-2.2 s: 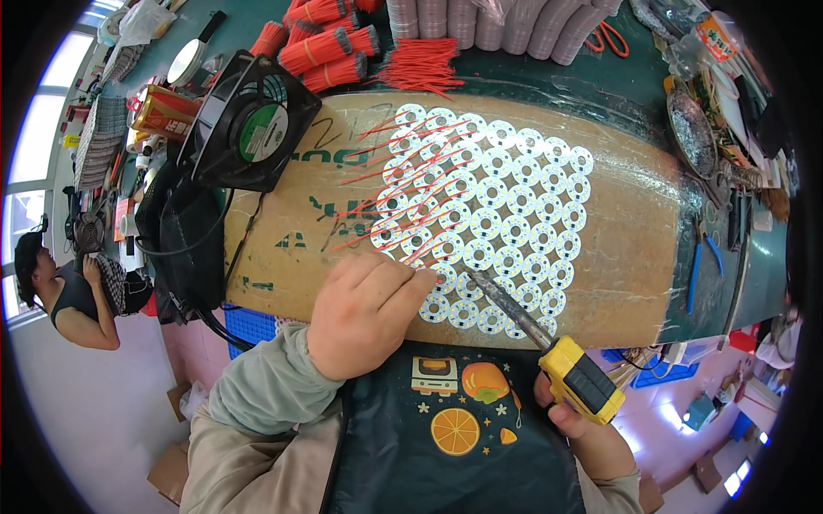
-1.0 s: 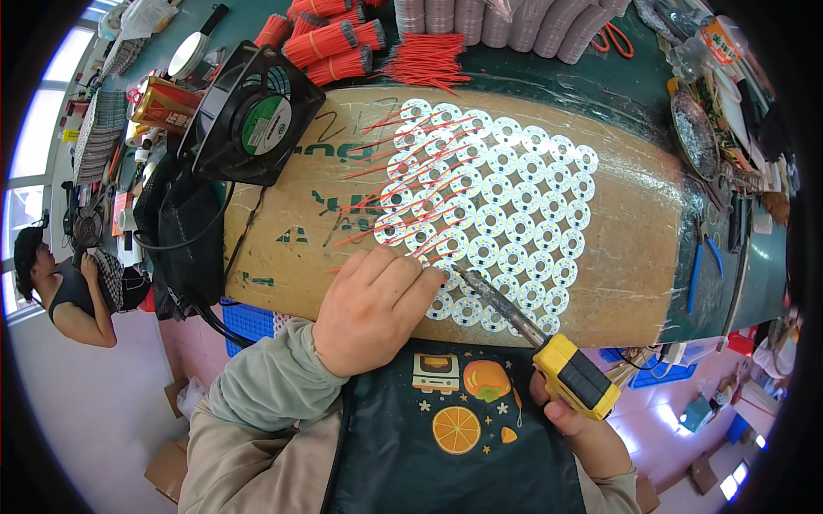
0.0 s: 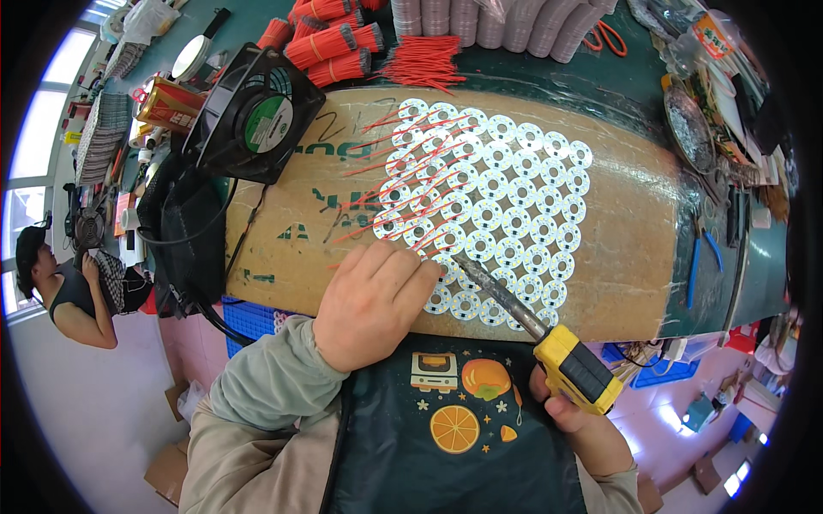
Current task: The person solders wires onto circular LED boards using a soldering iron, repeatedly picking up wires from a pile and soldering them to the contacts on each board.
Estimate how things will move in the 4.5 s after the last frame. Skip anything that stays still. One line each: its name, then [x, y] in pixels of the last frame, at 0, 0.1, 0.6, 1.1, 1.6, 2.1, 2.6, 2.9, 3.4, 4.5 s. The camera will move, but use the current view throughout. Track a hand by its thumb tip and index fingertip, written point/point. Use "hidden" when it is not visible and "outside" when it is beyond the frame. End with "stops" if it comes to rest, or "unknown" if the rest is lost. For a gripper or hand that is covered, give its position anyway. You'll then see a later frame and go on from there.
yellow soldering gun: [559, 351] [561, 351] [569, 351] [571, 357] [557, 363] [556, 362] [560, 365] [567, 367] [560, 379] [549, 383]
left hand: [416, 286]/[434, 268] [416, 287]/[434, 267] [413, 294]/[433, 269] [410, 289]/[428, 271] [413, 301]/[439, 281] [417, 301]/[440, 281] [420, 305]/[440, 282] [419, 304]/[439, 281] [403, 321]/[426, 302] unknown
right hand: [537, 402]/[546, 399] [537, 403]/[545, 399] [543, 402]/[545, 394] [549, 407]/[547, 398] [541, 411]/[540, 399] [535, 407]/[544, 405] [537, 412]/[546, 408] [540, 414]/[547, 406] [541, 425]/[532, 395] [528, 428]/[523, 394]

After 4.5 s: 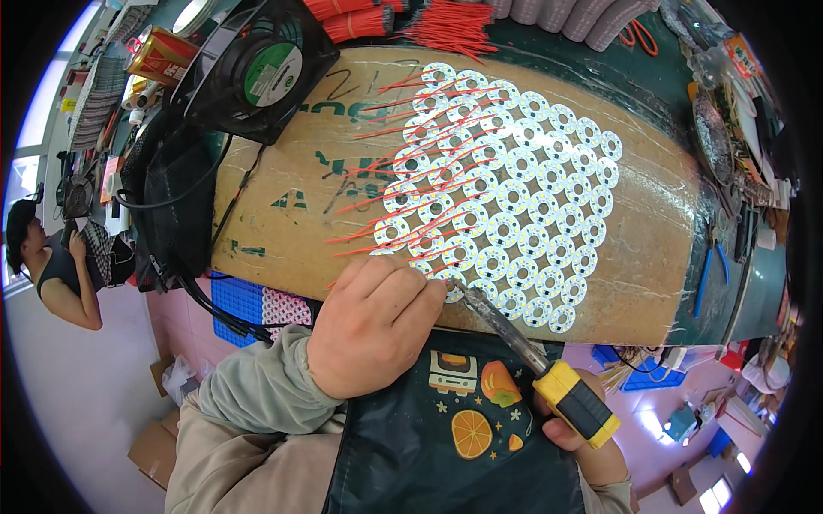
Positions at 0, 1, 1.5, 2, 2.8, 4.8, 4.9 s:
yellow soldering gun: [557, 384] [561, 385] [565, 390] [557, 389] [585, 380] [665, 275] [665, 273]
right hand: [532, 431]/[528, 394] [539, 431]/[531, 396] [540, 434]/[538, 398] [531, 433]/[536, 397] [549, 430]/[545, 401] [639, 353]/[621, 276] [639, 352]/[621, 276]

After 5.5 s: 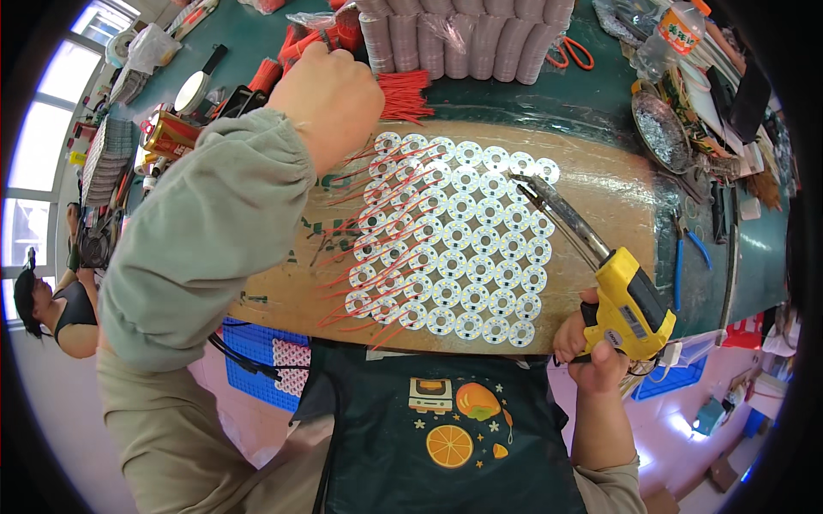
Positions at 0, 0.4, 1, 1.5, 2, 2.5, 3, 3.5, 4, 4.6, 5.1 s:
yellow soldering gun: [619, 272] [619, 271] [595, 340] [554, 396] [545, 403] [544, 400] [563, 403] [561, 409] [553, 408] [561, 408] [572, 391]
small bunch of red wires: hidden hidden [438, 324] [436, 326] [438, 326] [439, 326] [439, 326] [444, 336] [444, 334] [443, 341] [441, 346]
left hand: [345, 108]/[346, 102] [336, 141]/[332, 134] [405, 344]/[429, 319] [407, 346]/[425, 322] [411, 352]/[426, 323] [412, 354]/[425, 322] [413, 353]/[426, 323] [416, 361]/[434, 331] [418, 359]/[436, 331] unknown
right hand: [598, 351]/[579, 284] [600, 348]/[582, 282] [566, 412]/[560, 354] [533, 439]/[528, 408] [521, 442]/[537, 422] [520, 443]/[536, 421] [534, 442]/[532, 414] [539, 445]/[536, 415] [530, 447]/[544, 425] [533, 452]/[540, 418] [543, 438]/[543, 420]

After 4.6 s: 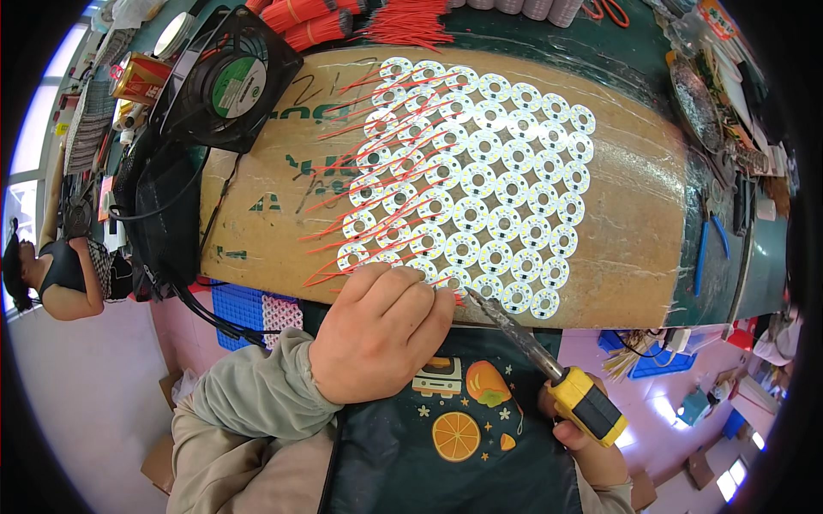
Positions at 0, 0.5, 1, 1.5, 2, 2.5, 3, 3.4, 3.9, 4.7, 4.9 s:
yellow soldering gun: [572, 389] [587, 372] [577, 358] [563, 357] [567, 362] [579, 368] [570, 371] [566, 369] [576, 371] [577, 356] [571, 352]
panel of round white LED boards: [476, 180] [476, 180] [476, 180] [476, 180] [476, 180] [476, 180] [476, 180] [476, 180] [476, 180] [470, 201] [467, 201]
small bunch of red wires: [455, 307] [454, 314] [457, 261] [459, 257] [458, 257] [457, 265] [466, 275] [465, 273] [465, 273] [451, 258] [449, 248]
right hand: [540, 435]/[548, 397] [555, 422]/[554, 401] [555, 407]/[551, 396] [538, 401]/[542, 394] [535, 406]/[538, 392] [551, 412]/[552, 398] [544, 415]/[541, 383] [542, 414]/[538, 382] [545, 415]/[547, 402] [547, 402]/[546, 391] [544, 402]/[544, 395]

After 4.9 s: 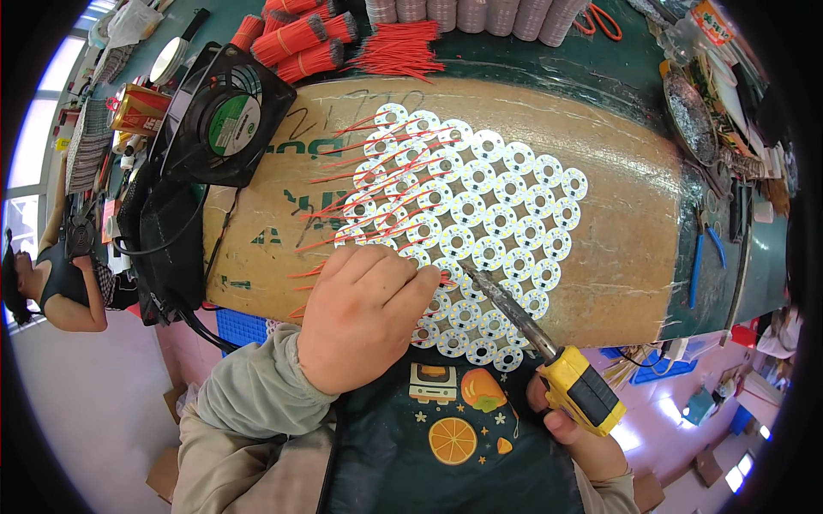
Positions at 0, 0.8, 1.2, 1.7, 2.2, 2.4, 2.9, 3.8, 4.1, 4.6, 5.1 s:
small bunch of red wires: [444, 276] [445, 275] [446, 274] [445, 275] [415, 302] [421, 305] [452, 293] [452, 292] [451, 292] [451, 294] [455, 247]
left hand: [411, 302]/[432, 276] [408, 297]/[434, 278] [410, 296]/[435, 276] [411, 297]/[435, 278] [386, 311]/[405, 293] [383, 313]/[405, 300] [415, 306]/[442, 291] [416, 306]/[440, 287] [416, 305]/[440, 289] [420, 303]/[439, 289] [419, 269]/[445, 247]
right hand: [539, 417]/[540, 410] [529, 414]/[541, 411] [528, 413]/[539, 411] [537, 418]/[541, 411] [537, 412]/[528, 396] [534, 418]/[527, 396] [535, 422]/[535, 407] [537, 424]/[522, 384] [538, 427]/[527, 391] [530, 430]/[530, 387] [536, 417]/[545, 387]

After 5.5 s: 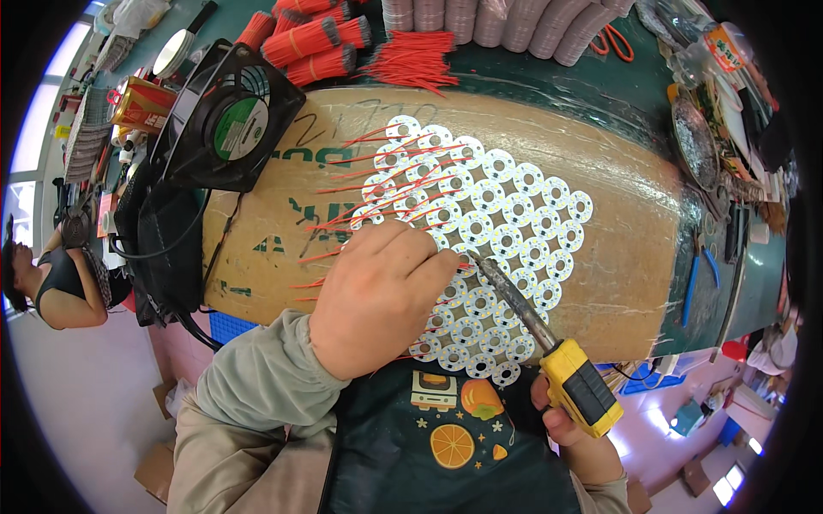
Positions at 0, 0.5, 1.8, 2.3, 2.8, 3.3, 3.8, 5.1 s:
yellow soldering gun: [564, 364] [564, 361] [571, 368] [567, 370] [573, 372] [606, 360] [582, 332] [590, 337]
small bunch of red wires: [462, 265] [461, 263] [464, 273] [461, 273] [462, 271] [460, 265] [472, 229] [475, 229]
left hand: [423, 279]/[452, 261] [423, 279]/[452, 261] [430, 296]/[457, 279] [431, 293]/[454, 277] [431, 294]/[454, 276] [428, 285]/[451, 269] [441, 245]/[463, 232] [445, 243]/[464, 231]
right hand: [531, 418]/[540, 402] [532, 411]/[544, 408] [543, 415]/[548, 406] [540, 415]/[548, 404] [543, 420]/[548, 406] [571, 429]/[564, 388] [559, 405]/[557, 367] [556, 413]/[555, 347]

